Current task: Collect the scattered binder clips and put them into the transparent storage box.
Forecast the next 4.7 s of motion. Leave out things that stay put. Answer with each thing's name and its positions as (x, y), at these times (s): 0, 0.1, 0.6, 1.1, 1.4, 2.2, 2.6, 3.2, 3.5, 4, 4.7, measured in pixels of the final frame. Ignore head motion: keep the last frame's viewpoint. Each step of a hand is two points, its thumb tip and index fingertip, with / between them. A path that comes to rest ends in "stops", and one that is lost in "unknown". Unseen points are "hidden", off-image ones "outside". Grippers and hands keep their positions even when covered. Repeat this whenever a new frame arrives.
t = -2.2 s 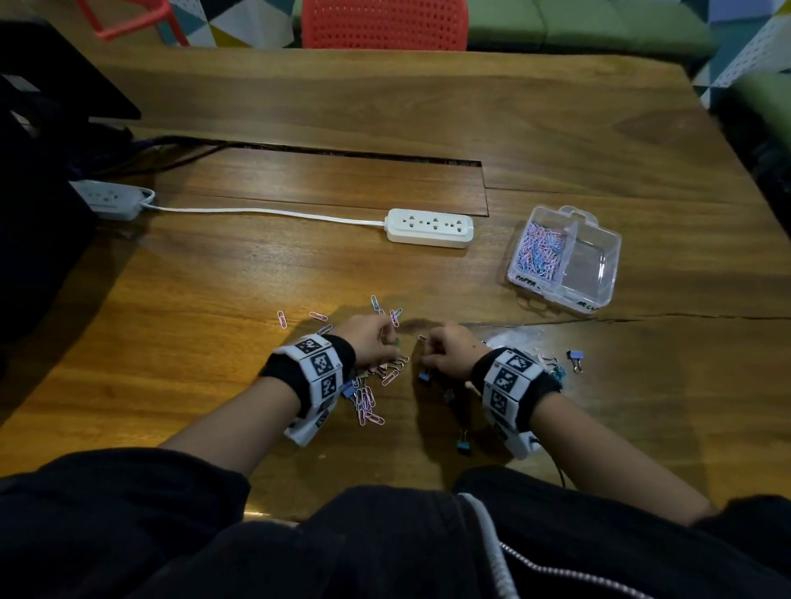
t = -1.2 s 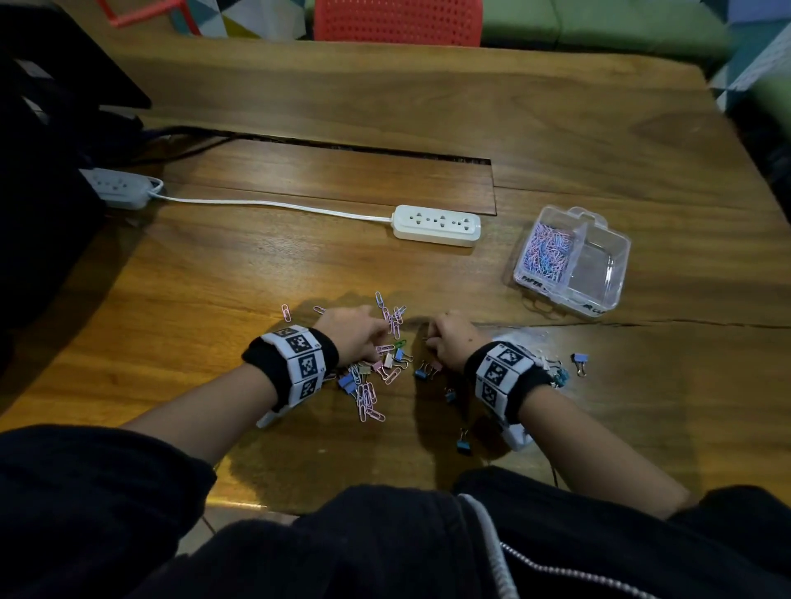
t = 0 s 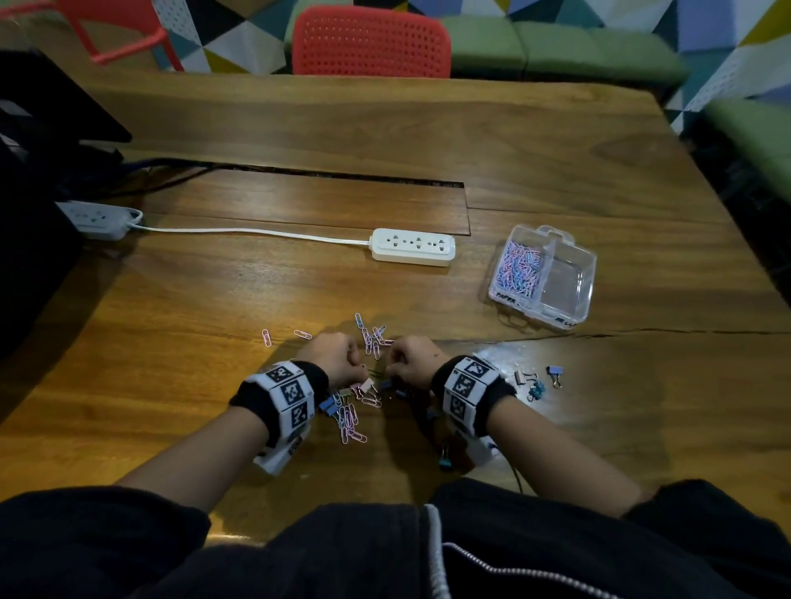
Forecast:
small bunch of pink paper clips: hidden hidden (347, 340) (496, 263) (529, 266) hidden hidden hidden hidden hidden hidden
left hand: (365, 372)/(357, 366) (366, 370)/(357, 369) (364, 337)/(356, 327) (500, 237)/(512, 251) (529, 189)/(528, 242) (326, 418)/(337, 379) (336, 401)/(346, 375) (341, 416)/(346, 389) (346, 408)/(350, 391) (329, 410)/(335, 388) (414, 379)/(409, 368)
right hand: (387, 366)/(389, 368) (381, 358)/(388, 359) (391, 375)/(389, 370) (533, 275)/(534, 276) (542, 221)/(524, 246) (360, 395)/(355, 378) (413, 364)/(409, 350) (395, 389)/(399, 379) (379, 383)/(380, 365) (364, 392)/(368, 384) (479, 354)/(466, 346)

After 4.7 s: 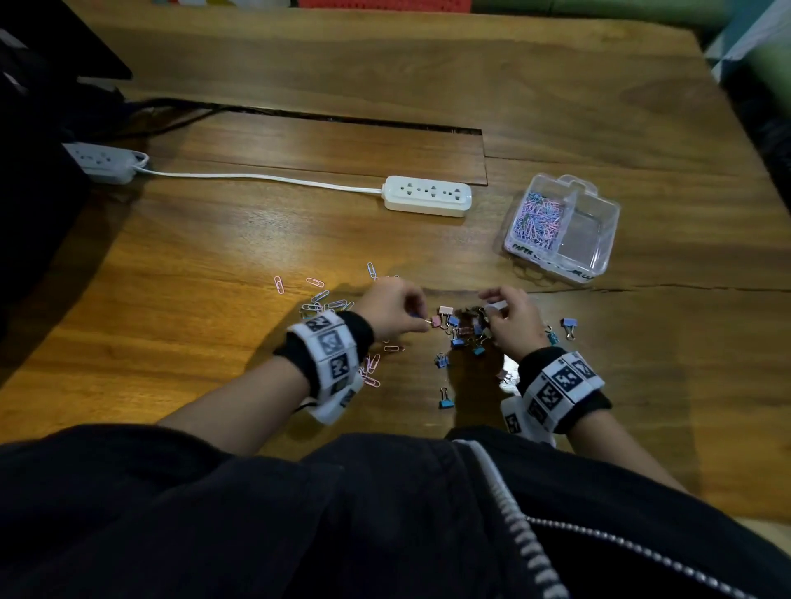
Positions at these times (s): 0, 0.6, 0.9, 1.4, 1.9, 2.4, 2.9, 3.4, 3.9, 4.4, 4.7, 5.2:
bunch of colored paper clips: (370, 367) (370, 367) (370, 367) (370, 367) (370, 367) (352, 349) (371, 351) (369, 351) (371, 352) (382, 354) (370, 362) (370, 362)
left hand: (427, 325)/(422, 316) (319, 308)/(306, 290) (306, 322)/(311, 306) (363, 269)/(369, 251) (335, 268)/(333, 251) (322, 302)/(330, 283) (370, 366)/(364, 326) (368, 335)/(370, 328) (382, 327)/(368, 330) (394, 353)/(378, 341) (383, 323)/(377, 334) (377, 328)/(370, 348)
right hand: (493, 304)/(480, 296) (400, 312)/(388, 283) (393, 323)/(376, 305) (370, 324)/(352, 308) (389, 344)/(376, 319) (354, 335)/(339, 315) (378, 368)/(385, 317) (395, 343)/(396, 337) (410, 326)/(403, 315) (399, 349)/(406, 340) (405, 353)/(405, 342) (399, 349)/(400, 325)

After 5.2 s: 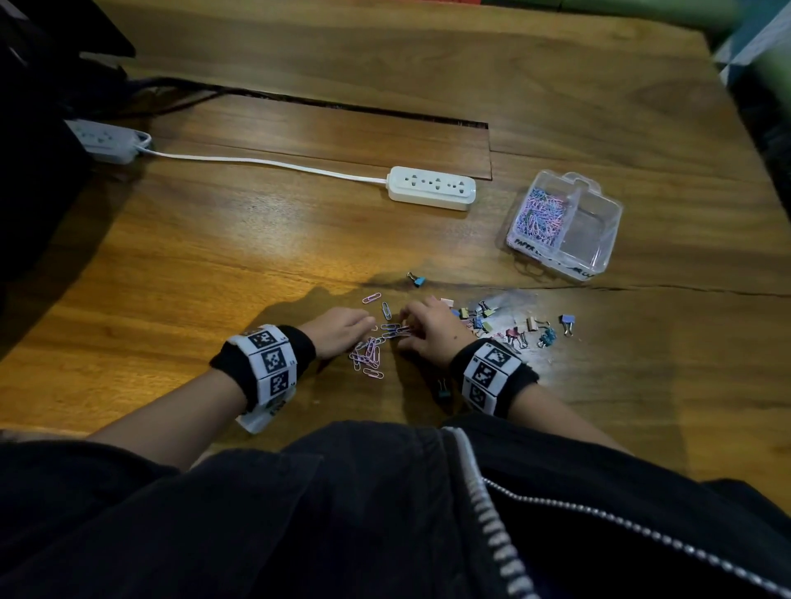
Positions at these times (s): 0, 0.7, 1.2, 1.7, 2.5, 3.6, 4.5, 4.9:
bunch of colored paper clips: (370, 352) (377, 347) (361, 344) (359, 342) (348, 311) hidden (557, 227) (550, 214)
left hand: (378, 317)/(370, 337) (386, 367)/(382, 350) (381, 318)/(380, 322) (363, 363)/(365, 326) (368, 317)/(364, 318) (350, 332)/(343, 331) (557, 208)/(566, 207) (493, 222)/(496, 212)
right hand: (399, 339)/(400, 316) (405, 313)/(403, 315) (409, 295)/(405, 303) (389, 341)/(391, 329) (402, 305)/(399, 316) (483, 288)/(474, 283) (571, 191)/(553, 204) (521, 263)/(511, 261)

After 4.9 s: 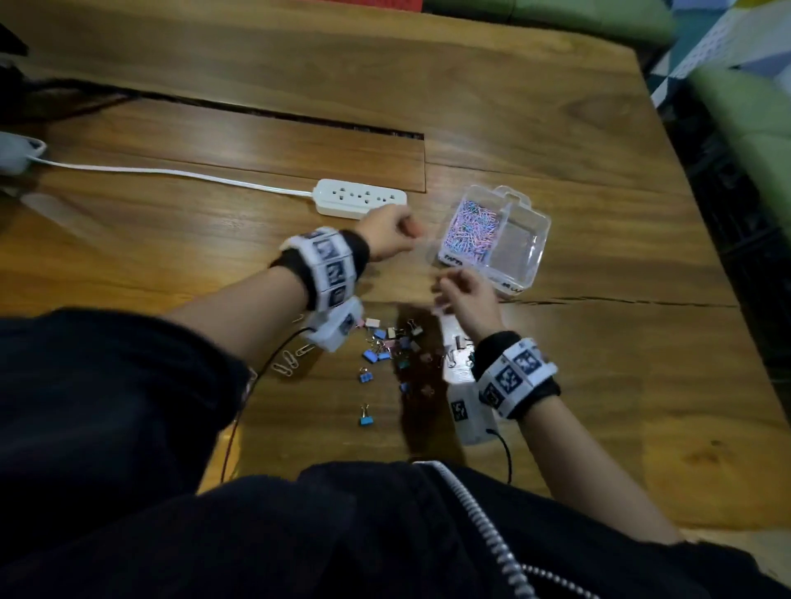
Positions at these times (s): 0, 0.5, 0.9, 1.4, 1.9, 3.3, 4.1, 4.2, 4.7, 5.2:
pile of colored binder clips: (395, 350) (395, 350) (395, 350) (395, 350) (395, 350) (395, 350) (395, 350) (395, 350) (395, 350) (408, 361)
light blue binder clip: (496, 337) (496, 337) (496, 337) (496, 337) (496, 337) (496, 337) (496, 337) (496, 337) (460, 350) (449, 362)
left hand: (414, 240)/(420, 229) (234, 422)/(253, 361) (282, 356)/(287, 348) (284, 332)/(292, 330) (289, 332)/(282, 348) (309, 303)/(309, 299) (499, 169)/(490, 206) (505, 181)/(489, 200) (344, 337)/(350, 296) (388, 361)/(393, 326)
right hand: (444, 282)/(436, 279) (292, 379)/(301, 328) (290, 361)/(293, 330) (311, 350)/(308, 331) (321, 343)/(319, 333) (419, 318)/(407, 319) (507, 225)/(497, 216) (517, 246)/(510, 239) (446, 362)/(450, 335) (435, 382)/(444, 331)

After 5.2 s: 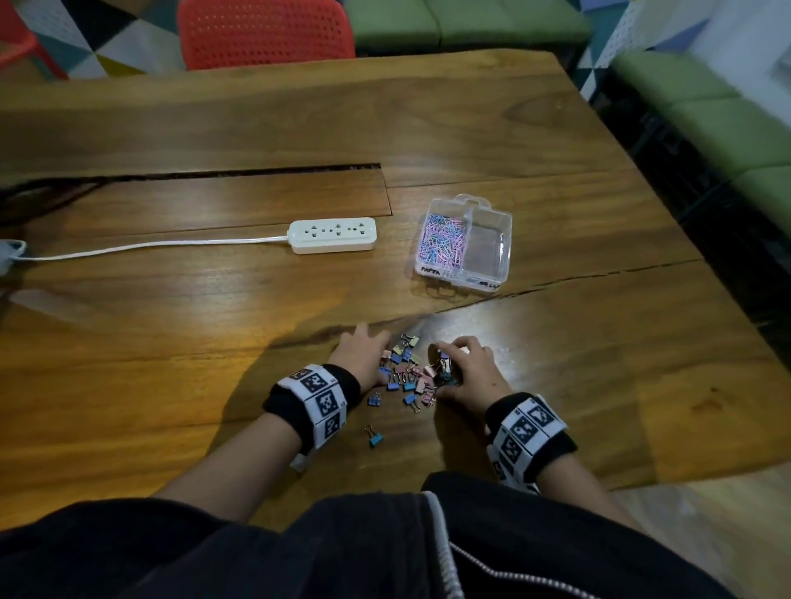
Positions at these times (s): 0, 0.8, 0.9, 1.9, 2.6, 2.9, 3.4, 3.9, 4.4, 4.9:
pile of colored binder clips: (405, 373) (416, 375) (414, 374) (413, 377) (422, 386) (425, 381) (417, 335) (492, 254) (483, 261) (483, 261)
light blue binder clip: (446, 367) hidden hidden (485, 254) hidden hidden hidden hidden hidden hidden
left hand: (387, 378)/(385, 344) (399, 366)/(401, 358) (395, 365)/(398, 359) (456, 279)/(468, 266) (410, 374)/(422, 363) (416, 376)/(423, 368) (422, 347)/(425, 335) (480, 253)/(479, 237) (450, 316)/(460, 301) (391, 413)/(404, 385)
right hand: (436, 388)/(434, 338) (472, 315)/(475, 312) (487, 276)/(489, 275) (421, 398)/(415, 341) (445, 372)/(448, 358) (459, 357)/(457, 351) (496, 269)/(498, 263) (510, 281)/(500, 276) (451, 399)/(449, 344) (427, 400)/(415, 374)

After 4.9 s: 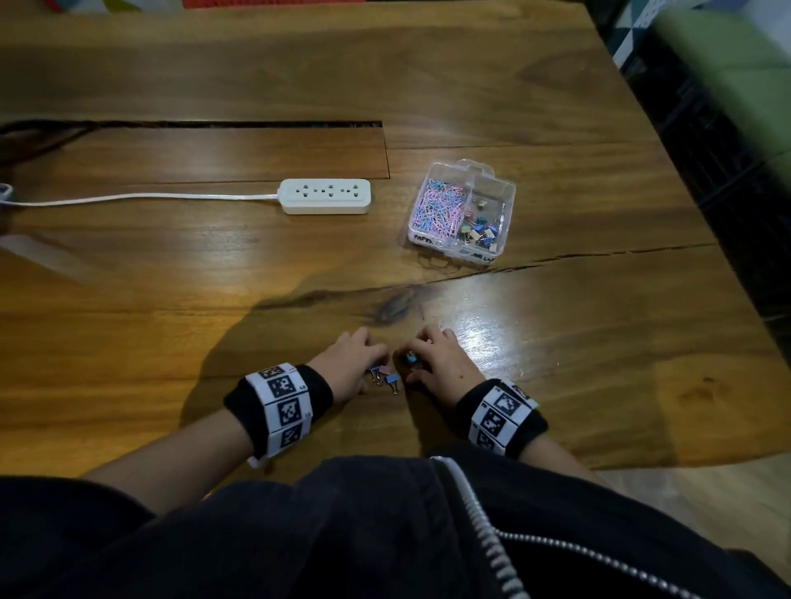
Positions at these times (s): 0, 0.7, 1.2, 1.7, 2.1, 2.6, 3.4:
left hand: (369, 381)/(386, 355) (376, 328)/(386, 325) (391, 344)/(394, 362) (399, 362)/(394, 364) (424, 374)/(398, 373) (401, 351)/(396, 364) (413, 299)/(426, 286)
right hand: (407, 371)/(398, 345) (436, 347)/(435, 341) (466, 322)/(467, 320) (452, 322)/(450, 325) (425, 346)/(428, 332) (453, 349)/(459, 344) (426, 360)/(432, 349)

